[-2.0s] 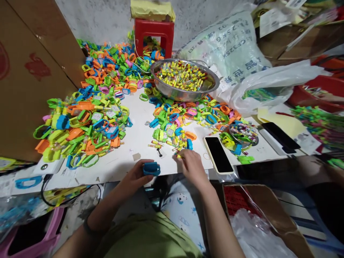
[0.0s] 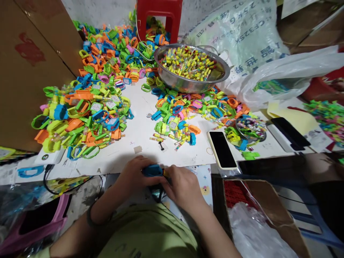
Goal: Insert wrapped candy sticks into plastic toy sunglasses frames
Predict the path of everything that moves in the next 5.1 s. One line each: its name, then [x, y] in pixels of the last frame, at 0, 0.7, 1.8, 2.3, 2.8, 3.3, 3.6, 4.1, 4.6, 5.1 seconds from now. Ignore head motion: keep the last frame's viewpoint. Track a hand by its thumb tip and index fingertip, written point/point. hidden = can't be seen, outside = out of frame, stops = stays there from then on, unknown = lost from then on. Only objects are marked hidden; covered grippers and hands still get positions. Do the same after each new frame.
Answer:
blue plastic toy frame: [153, 171] [69, 84] hidden hidden hidden hidden hidden hidden hidden hidden
green plastic toy frame: [159, 127] [159, 127] [156, 129] [157, 131] [160, 155] [159, 159] [159, 159] [156, 160] [73, 94] hidden
yellow wrapped candy stick: [180, 144] [180, 144] [181, 148] [176, 152] [178, 160] [174, 164] [173, 162] [166, 168] hidden hidden
left hand: [163, 178]/[156, 170] [76, 87]/[59, 76] [159, 129]/[157, 124] [155, 129]/[153, 122] [165, 161]/[155, 139] [164, 165]/[158, 146] [165, 167]/[160, 147] [164, 162]/[160, 151] [85, 93]/[77, 83] [161, 140]/[164, 129]
right hand: [163, 175]/[166, 175] [175, 151]/[178, 151] [180, 147]/[179, 150] [172, 152]/[171, 149] [175, 158]/[173, 157] [173, 162]/[172, 162] [175, 163]/[174, 162] [164, 166]/[165, 170] [175, 150]/[176, 147] [175, 149]/[181, 149]

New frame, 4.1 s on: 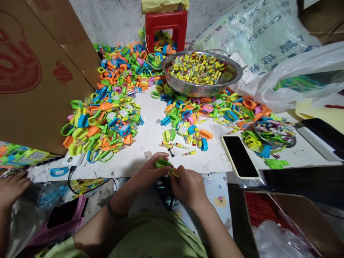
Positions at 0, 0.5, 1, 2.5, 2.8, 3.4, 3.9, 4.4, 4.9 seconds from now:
green plastic toy frame: [164, 165] [94, 106] hidden hidden hidden hidden hidden hidden hidden
yellow plastic toy frame: [169, 135] [169, 135] hidden [166, 158] [167, 164] [167, 162] [161, 164] [162, 164] [159, 167]
yellow wrapped candy stick: [189, 153] [191, 155] hidden [172, 165] [170, 172] [174, 176] [175, 164] [173, 163] [168, 172]
left hand: [172, 167]/[169, 157] [102, 105]/[95, 96] [170, 146]/[173, 134] [164, 157]/[167, 153] [163, 161]/[168, 154] [165, 162]/[165, 154] [168, 169]/[167, 157] stops
right hand: [173, 172]/[174, 176] [185, 156]/[186, 152] [185, 155]/[191, 154] [170, 164]/[168, 163] [174, 168]/[167, 167] [169, 175]/[171, 168] [178, 166]/[177, 164] [177, 166]/[176, 166] [169, 173]/[171, 179]

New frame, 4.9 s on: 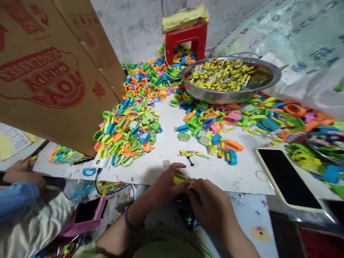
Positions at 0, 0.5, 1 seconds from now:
yellow wrapped candy stick: [191, 185] [196, 179] [197, 178]
right hand: [192, 186]/[195, 194] [199, 183]/[198, 181] [201, 181]/[199, 183]

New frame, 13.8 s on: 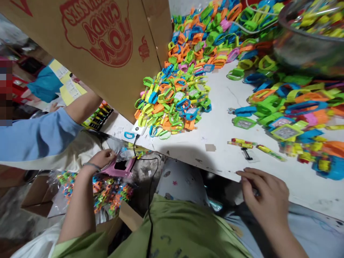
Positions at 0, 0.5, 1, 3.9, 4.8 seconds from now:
bunch of colorful toy frames: [260, 68] [260, 68] [260, 68] [286, 89] [276, 124]
left hand: [121, 155]/[116, 156] [232, 189]/[240, 180] [307, 208]/[295, 164] [300, 64]/[292, 67] unknown
right hand: [244, 176]/[238, 174] [273, 181]/[271, 164] [316, 165]/[276, 138] [309, 155]/[296, 150] [282, 157]/[279, 153]

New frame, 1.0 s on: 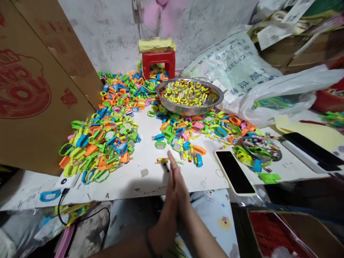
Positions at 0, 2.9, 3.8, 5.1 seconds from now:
green toy frame with gray face: [160, 145] [160, 145] hidden [148, 167]
bunch of colorful toy frames: [162, 113] [172, 123] [167, 145] [167, 145]
left hand: [181, 195]/[174, 168] [173, 110]/[172, 111] unknown
right hand: [174, 167]/[164, 155] [185, 158]/[180, 157] [175, 164]/[174, 162] [167, 172]/[166, 170]

